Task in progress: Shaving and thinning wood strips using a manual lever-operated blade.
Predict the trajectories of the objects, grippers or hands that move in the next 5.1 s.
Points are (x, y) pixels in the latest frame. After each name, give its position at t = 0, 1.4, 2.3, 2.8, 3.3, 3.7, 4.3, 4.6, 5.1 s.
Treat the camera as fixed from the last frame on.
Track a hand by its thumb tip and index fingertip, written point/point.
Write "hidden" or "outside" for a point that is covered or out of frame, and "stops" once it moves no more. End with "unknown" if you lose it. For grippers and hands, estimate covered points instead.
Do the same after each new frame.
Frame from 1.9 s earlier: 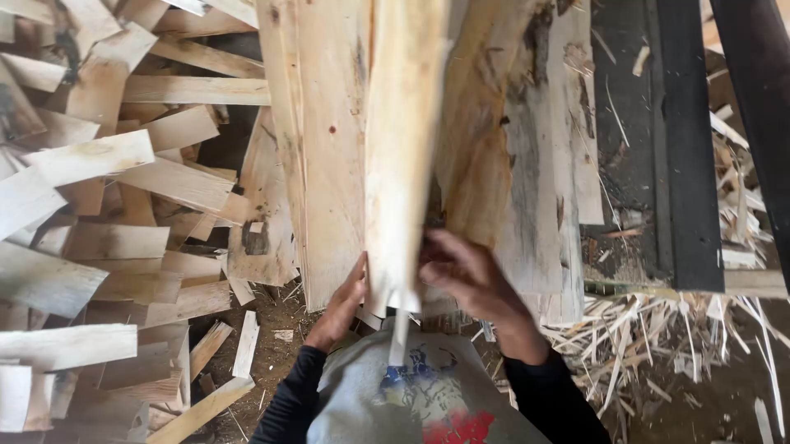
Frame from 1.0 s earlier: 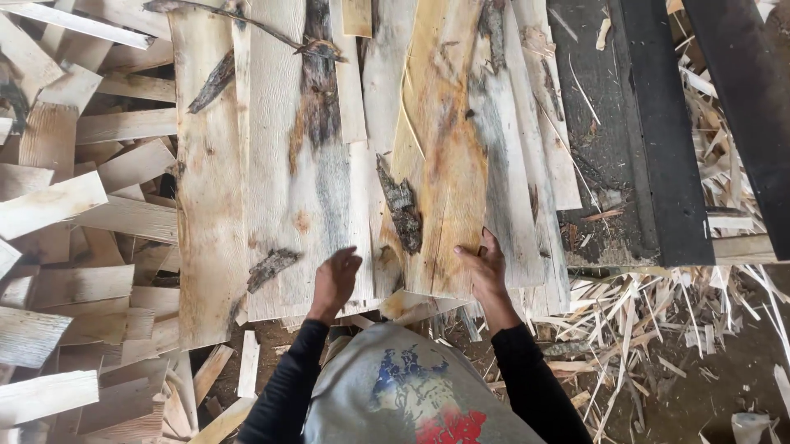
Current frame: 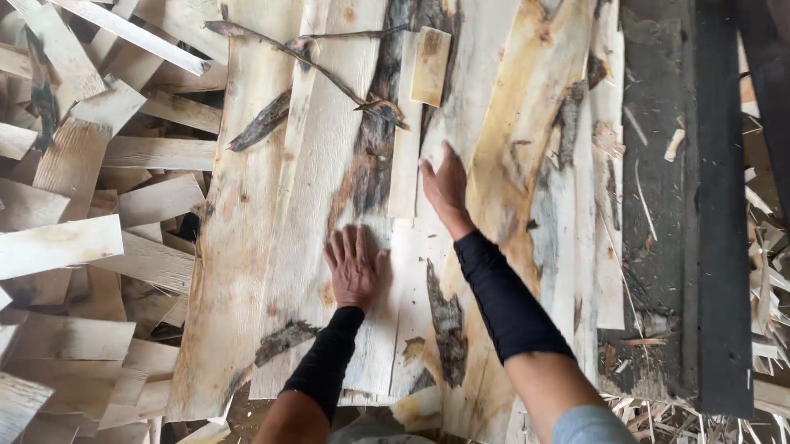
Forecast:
thin forked bark strand: (323, 70) (323, 70) outside (260, 86) (264, 86) (208, 149) (490, 343) (541, 417) outside
elongated dark bark strip: (262, 121) (262, 121) (262, 121) (246, 99) (243, 91) (110, 187) (387, 298) (578, 362) (544, 418)
left hand: (383, 248)/(357, 223) (386, 242)/(361, 218) (379, 236)/(355, 207) (379, 239)/(354, 212) (380, 240)/(355, 213) (389, 260)/(373, 226) (401, 258)/(377, 232) (416, 272)/(391, 246) (463, 429)/(446, 387)
right hand: (421, 162)/(446, 141) (227, 79)/(238, 33) outside (254, 112)/(252, 91) (248, 109)/(247, 85) (148, 206)/(150, 192) (460, 398)/(468, 389) (568, 382)/(581, 385) outside/(548, 431)

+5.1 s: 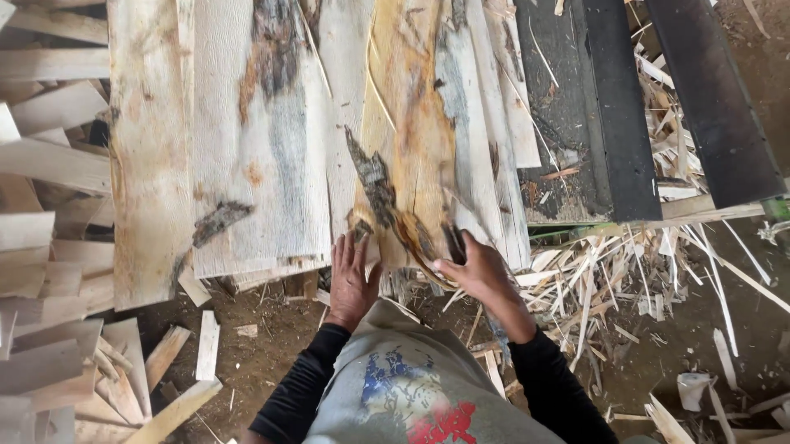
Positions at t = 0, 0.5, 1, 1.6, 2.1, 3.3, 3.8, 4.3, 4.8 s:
thin forked bark strand: (438, 271) (469, 339) (557, 281) (532, 300) outside hidden hidden hidden hidden
elongated dark bark strip: (453, 237) (465, 323) (581, 289) (618, 286) outside hidden hidden hidden hidden
jagged dark bark chunk: (374, 183) (360, 170) (336, 174) (542, 255) outside hidden hidden hidden hidden
yellowish veneer strip: (407, 105) (407, 105) (407, 105) (407, 105) (356, 150) (452, 118) (516, 130) (544, 111) (509, 134)
left hand: (384, 262)/(363, 232) (380, 199)/(339, 177) (335, 203)/(322, 197) (520, 331)/(505, 305) (429, 290)/(388, 250) (439, 242)/(408, 226) (539, 230)/(535, 217) (599, 214)/(592, 219) (634, 211)/(606, 175)
right hand: (435, 263)/(459, 249) (458, 354)/(461, 335) (542, 292)/(539, 281) (542, 280)/(527, 258) outside (512, 226)/(532, 206) (613, 268)/(605, 241) (582, 277)/(593, 235) (556, 249)/(555, 242)

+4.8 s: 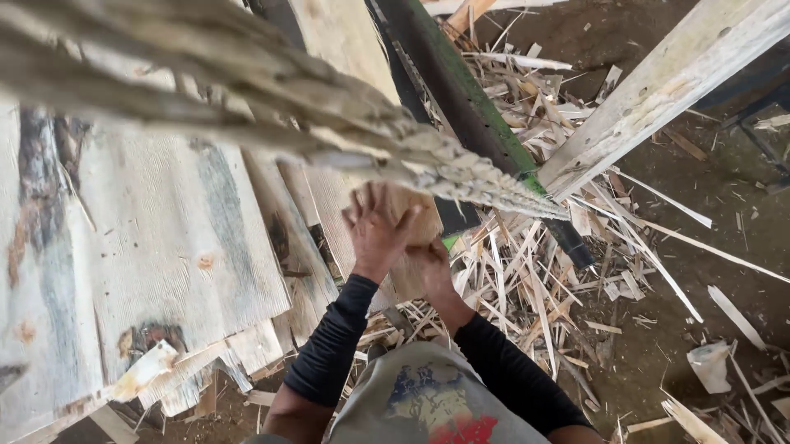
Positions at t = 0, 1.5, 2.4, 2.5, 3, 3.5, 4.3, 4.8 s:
yellowish veneer strip: (370, 160) (412, 126) (416, 131) (409, 125) (395, 161) (358, 206) (331, 191) (326, 189)
long thin wood sliver: hidden hidden hidden hidden (381, 93) (381, 93) (381, 93) (410, 154)
left hand: (416, 209)/(381, 185) (417, 224)/(404, 207) (414, 226)/(406, 210) (408, 226)/(403, 220) (397, 286)/(390, 282) (351, 342)/(325, 330) (378, 309)/(362, 282) (372, 312)/(359, 289)
right hand: (413, 259)/(412, 252) (550, 239)/(540, 210) (514, 260)/(520, 246) (521, 250)/(523, 231) (527, 250)/(530, 230) (577, 219)/(539, 210) (377, 165)/(374, 131) (362, 160)/(364, 166)

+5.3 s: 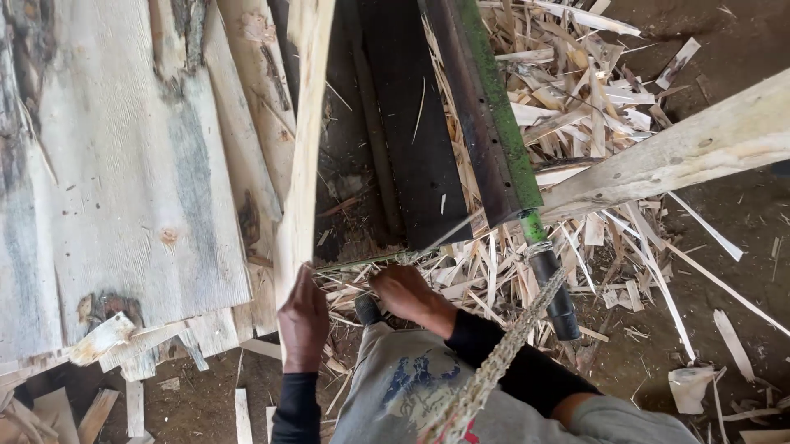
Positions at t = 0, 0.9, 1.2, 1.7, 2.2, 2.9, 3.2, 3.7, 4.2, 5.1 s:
yellowish veneer strip: (304, 154) (414, 160) (422, 155) (438, 151) (444, 128) (440, 123) (439, 116) (440, 115) (441, 128) (452, 138)
left hand: (310, 283)/(308, 265) (393, 239)/(380, 216) (403, 246)/(389, 223) (427, 236)/(414, 211) (440, 187)/(428, 171) (438, 173)/(426, 158) (437, 166)/(424, 148) (444, 176)/(427, 151) (452, 175)/(423, 140) (450, 178)/(433, 143)
right hand: (392, 282)/(378, 285) (579, 275)/(547, 266) (546, 316)/(549, 266) (555, 306)/(553, 254) (552, 306)/(561, 252) (544, 300)/(553, 250) (540, 301)/(547, 256) (531, 296)/(538, 255) (526, 296)/(538, 252) (514, 290)/(533, 255)

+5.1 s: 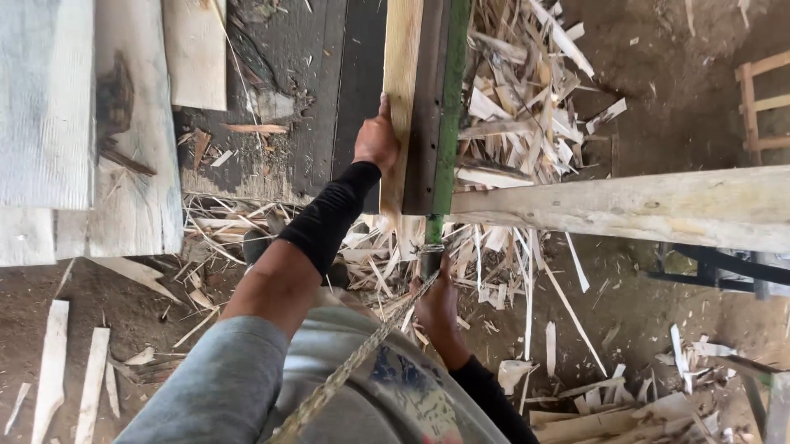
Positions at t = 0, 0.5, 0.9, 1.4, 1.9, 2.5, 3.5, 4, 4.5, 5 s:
yellowish veneer strip: (400, 92) (387, 92) (390, 88) (368, 112) (370, 118) (373, 118) (353, 126) (214, 91) (107, 42) (286, 66)
wide pale veneer offcut: hidden hidden hidden hidden (425, 188) (425, 188) (425, 188) (414, 210) (440, 173) (592, 123)
left hand: (385, 137)/(377, 91) (381, 131)/(361, 86) (388, 130)/(379, 107) (371, 156)/(361, 139) (383, 195)/(379, 190) (371, 227)/(372, 220) (373, 220)/(390, 217) (328, 204)/(349, 214) (218, 188)/(236, 187) (263, 204)/(266, 192)
right hand: (414, 275)/(443, 245) (425, 279)/(452, 242) (417, 279)/(442, 240) (436, 281)/(453, 245) (390, 208)/(379, 202) (386, 214)/(387, 195) (390, 216)/(398, 199) (432, 192)/(428, 193) (442, 184)/(453, 177) (589, 127)/(599, 118)

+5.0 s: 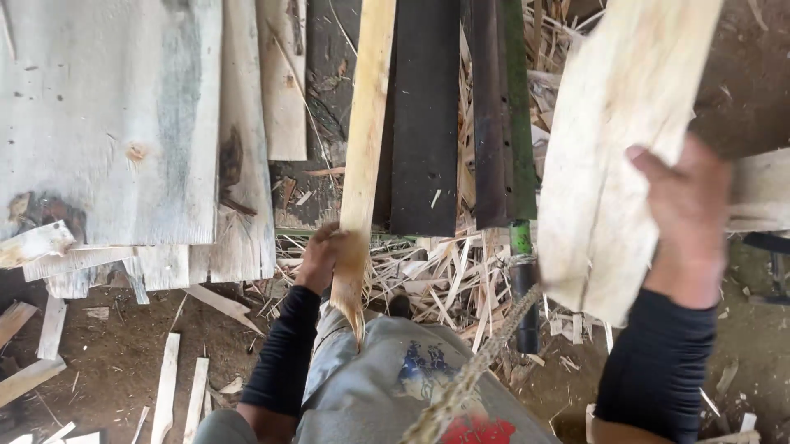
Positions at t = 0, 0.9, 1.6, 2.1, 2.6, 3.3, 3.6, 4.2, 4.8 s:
yellowish veneer strip: (367, 123) (358, 122) (292, 122) (276, 136) (280, 136) (282, 131) (334, 99) (388, 127) (287, 141)
wide pale veneer offcut: (623, 142) (200, 95) stops
left hand: (346, 233)/(348, 224) (371, 207)/(367, 197) (379, 190)/(368, 168) (348, 137)/(345, 134) (370, 142)/(363, 139) (356, 135)/(359, 128) (370, 159)/(366, 148) (339, 192)/(339, 176) (299, 145)/(313, 150)
right hand: (633, 149)/(643, 141) (561, 187)/(553, 176) (481, 237)/(479, 232) (559, 265)/(515, 249) (506, 300)/(524, 252) (488, 285)/(503, 263) (491, 291)/(509, 274) (542, 308)/(506, 282) (498, 296)/(511, 274)

